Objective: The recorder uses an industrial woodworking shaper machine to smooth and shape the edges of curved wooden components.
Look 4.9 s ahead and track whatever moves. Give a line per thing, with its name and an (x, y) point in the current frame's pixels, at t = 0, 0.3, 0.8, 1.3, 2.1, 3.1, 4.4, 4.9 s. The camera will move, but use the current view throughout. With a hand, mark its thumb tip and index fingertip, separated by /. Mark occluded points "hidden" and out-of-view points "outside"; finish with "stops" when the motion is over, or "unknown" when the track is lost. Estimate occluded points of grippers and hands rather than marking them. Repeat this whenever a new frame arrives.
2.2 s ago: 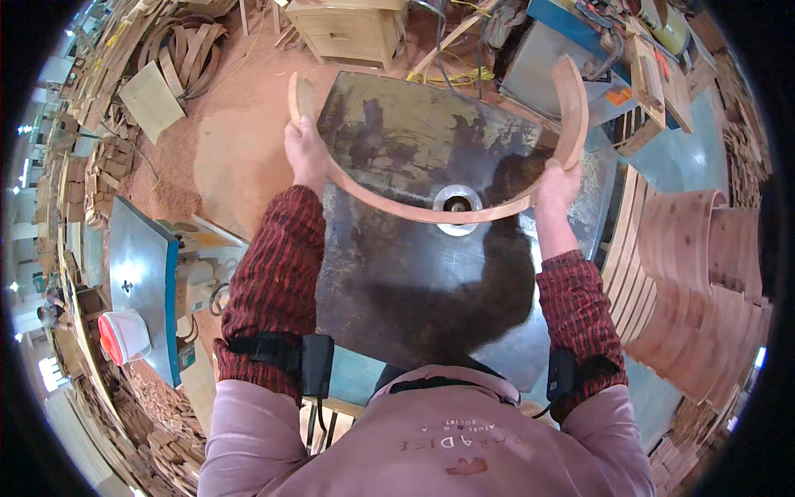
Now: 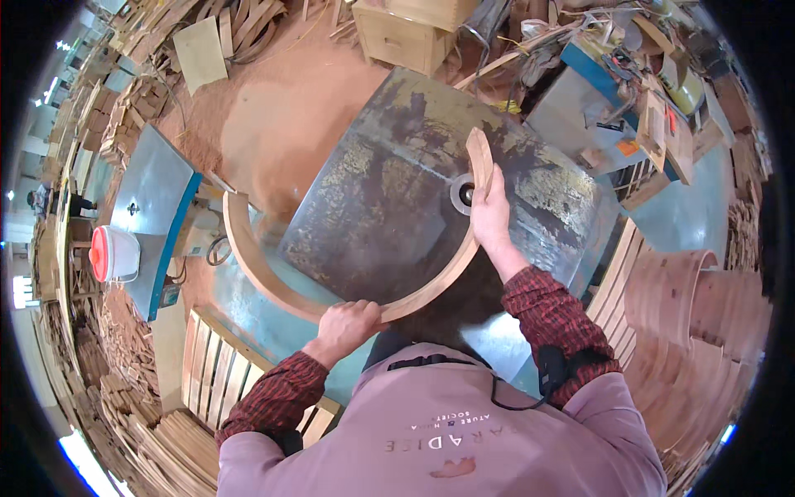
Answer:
curved semicircular wooden piece: (383, 313) (371, 332) (362, 344) (372, 330) (595, 225) (608, 296) (588, 274) (575, 258)
left hand: (389, 324)/(372, 318) (371, 341)/(356, 334) (359, 352)/(347, 345) (350, 339)/(335, 334) (601, 305)/(591, 285) (538, 206)/(549, 181) (482, 195)/(492, 173) (457, 195)/(466, 175)
right hand: (480, 185)/(498, 162) (478, 220)/(500, 196) (476, 241)/(501, 220) (475, 249)/(493, 221) (578, 351)/(613, 325) (571, 401)/(559, 391) (569, 386)/(560, 375) (569, 379)/(559, 369)

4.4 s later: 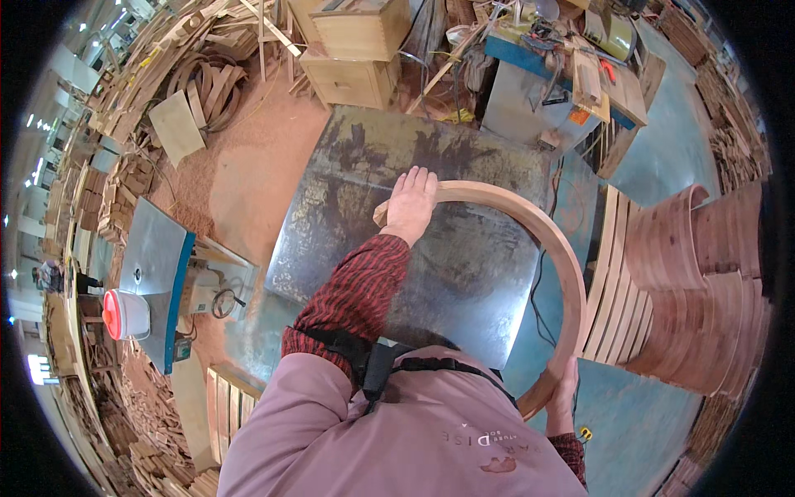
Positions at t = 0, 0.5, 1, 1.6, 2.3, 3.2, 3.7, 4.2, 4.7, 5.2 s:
curved semicircular wooden piece: (553, 239) (532, 227) (492, 213) (441, 201) (422, 197) (403, 194) (376, 191) (340, 189) (300, 182) (250, 170)
left hand: (427, 195)/(431, 174) (404, 201)/(407, 181) (361, 217)/(361, 201) (308, 239)/(304, 230) (300, 246)/(289, 241) (291, 256)/(278, 257) (269, 280)/(259, 286) (256, 296)/(246, 303) (242, 298)/(233, 308) (229, 278)/(222, 287)
right hand: (574, 358)/(563, 350) (571, 350)/(559, 344) (561, 329)/(550, 324) (533, 291)/(532, 287) (524, 300)/(529, 284) (529, 322)/(538, 301) (511, 283)/(516, 262) (484, 248)/(483, 229) (440, 209)/(438, 188) (385, 151)/(384, 136)

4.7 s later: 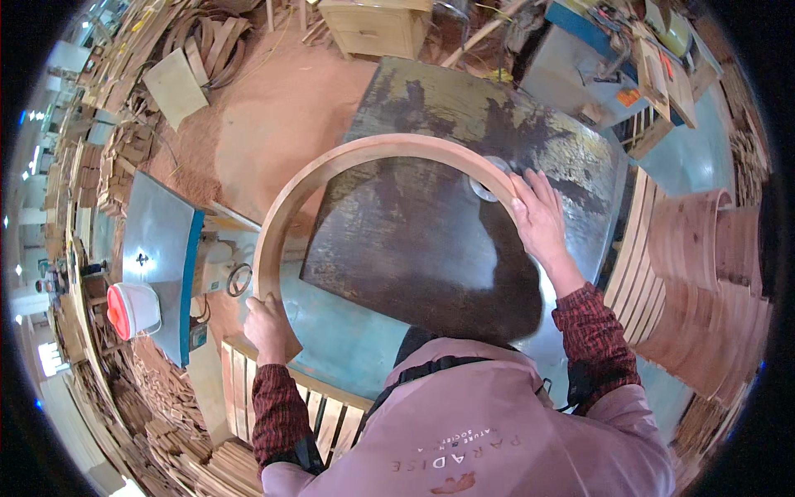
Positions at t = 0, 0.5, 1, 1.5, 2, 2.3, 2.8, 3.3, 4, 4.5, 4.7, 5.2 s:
curved semicircular wooden piece: (344, 155) (269, 140) (226, 206) (338, 314) (668, 341) (645, 404) (557, 437) (513, 435) (465, 451) stops
left hand: (270, 295)/(260, 306) (251, 269)/(243, 280) (226, 352)/(220, 355) (186, 330)/(176, 324) (478, 358)/(500, 341) (564, 459)/(595, 438) (553, 455)/(565, 450) (525, 462)/(531, 462) (518, 455)/(520, 457) (526, 444)/(528, 442) stops
right hand: (518, 200)/(516, 175) (454, 122)/(451, 103) (345, 137)/(353, 162) (328, 225)/(355, 240) (704, 423)/(679, 413) (647, 447)/(650, 421) (582, 465)/(577, 448) (473, 451)/(472, 444) (431, 458)/(426, 453) (440, 456)/(437, 449) stops

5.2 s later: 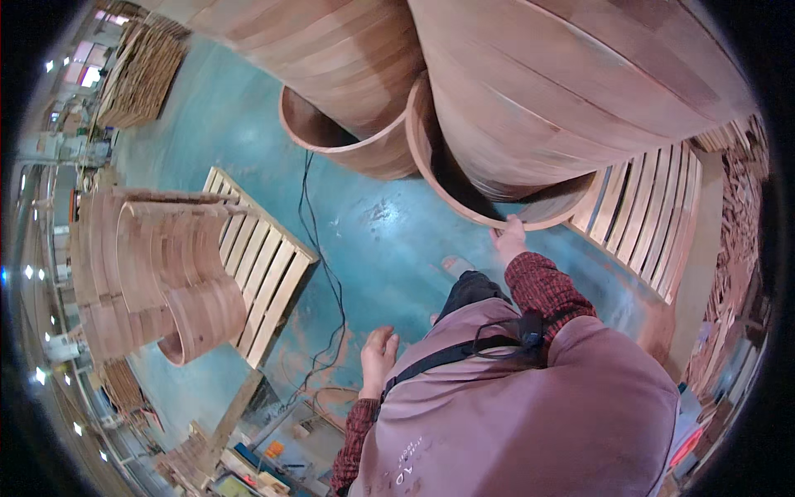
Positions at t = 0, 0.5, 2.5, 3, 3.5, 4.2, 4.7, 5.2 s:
curved semicircular wooden piece: (466, 212) (470, 213) (292, 138) (292, 138) hidden hidden hidden hidden
curved semicircular wooden piece: (128, 236) (128, 236) (128, 236) (128, 236) (128, 236) (127, 244) (166, 319) (316, 436)
right hand: (508, 212)/(505, 215) (515, 215)/(512, 216) (346, 227)/(351, 229) (256, 199)/(260, 199) (154, 207)/(159, 195) (143, 206)/(148, 200) (158, 247)/(163, 250) (214, 336)/(224, 337)

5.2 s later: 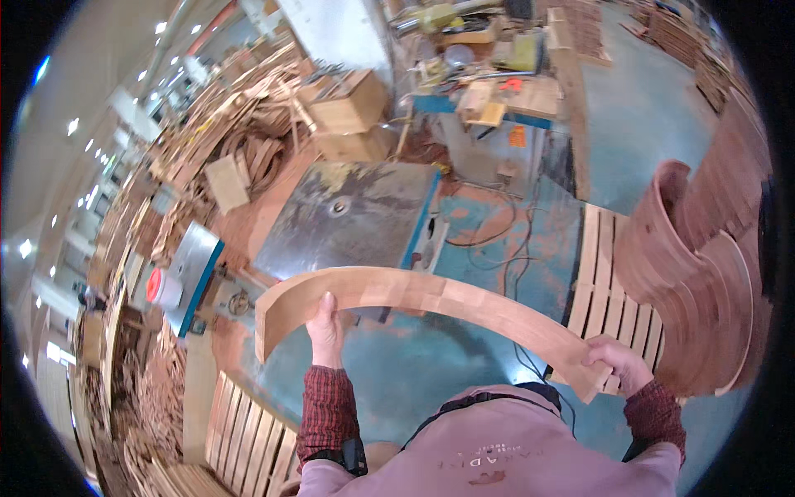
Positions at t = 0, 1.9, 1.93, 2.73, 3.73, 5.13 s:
curved semicircular wooden piece: (429, 293) (369, 319) (369, 319) (380, 307) (394, 290) (397, 249)
left hand: (332, 295)/(315, 278) (321, 241)/(321, 238) (321, 240)/(322, 238) (331, 232)/(331, 232) (339, 215)/(339, 212) (332, 179)/(332, 180)
right hand: (588, 361)/(579, 358) (443, 307)/(457, 301) (444, 308)/(458, 301) (450, 292)/(467, 282) (457, 265)/(477, 255) (444, 211)/(460, 205)

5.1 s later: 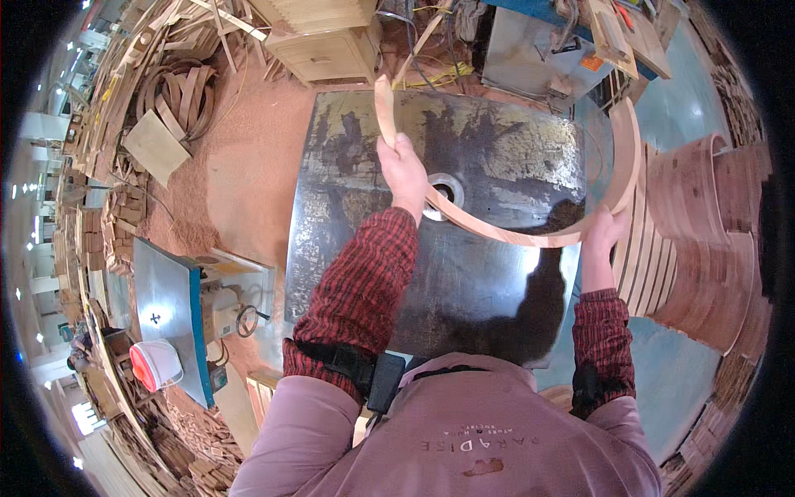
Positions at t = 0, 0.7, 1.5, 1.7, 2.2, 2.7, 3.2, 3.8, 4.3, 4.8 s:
curved semicircular wooden piece: (515, 237) (434, 203) (405, 244) (403, 258) (409, 307) (432, 293) (425, 309) (404, 346) (385, 363) (382, 379)
left hand: (399, 135)/(387, 132) (310, 156)/(311, 155) (267, 247)/(271, 239) (267, 268)/(269, 261) (338, 304)/(311, 288) (444, 297)/(425, 300) (436, 315)/(420, 317) (403, 359)/(390, 352) (386, 372)/(372, 367) (374, 385)/(366, 384)
right hand: (602, 204)/(613, 193) (527, 133)/(538, 124) (459, 143)/(476, 119) (452, 157)/(469, 130) (445, 194)/(454, 161) (436, 171)/(444, 148) (418, 129)/(414, 103) (450, 184)/(456, 152) (462, 218)/(472, 186) (462, 248)/(477, 216)

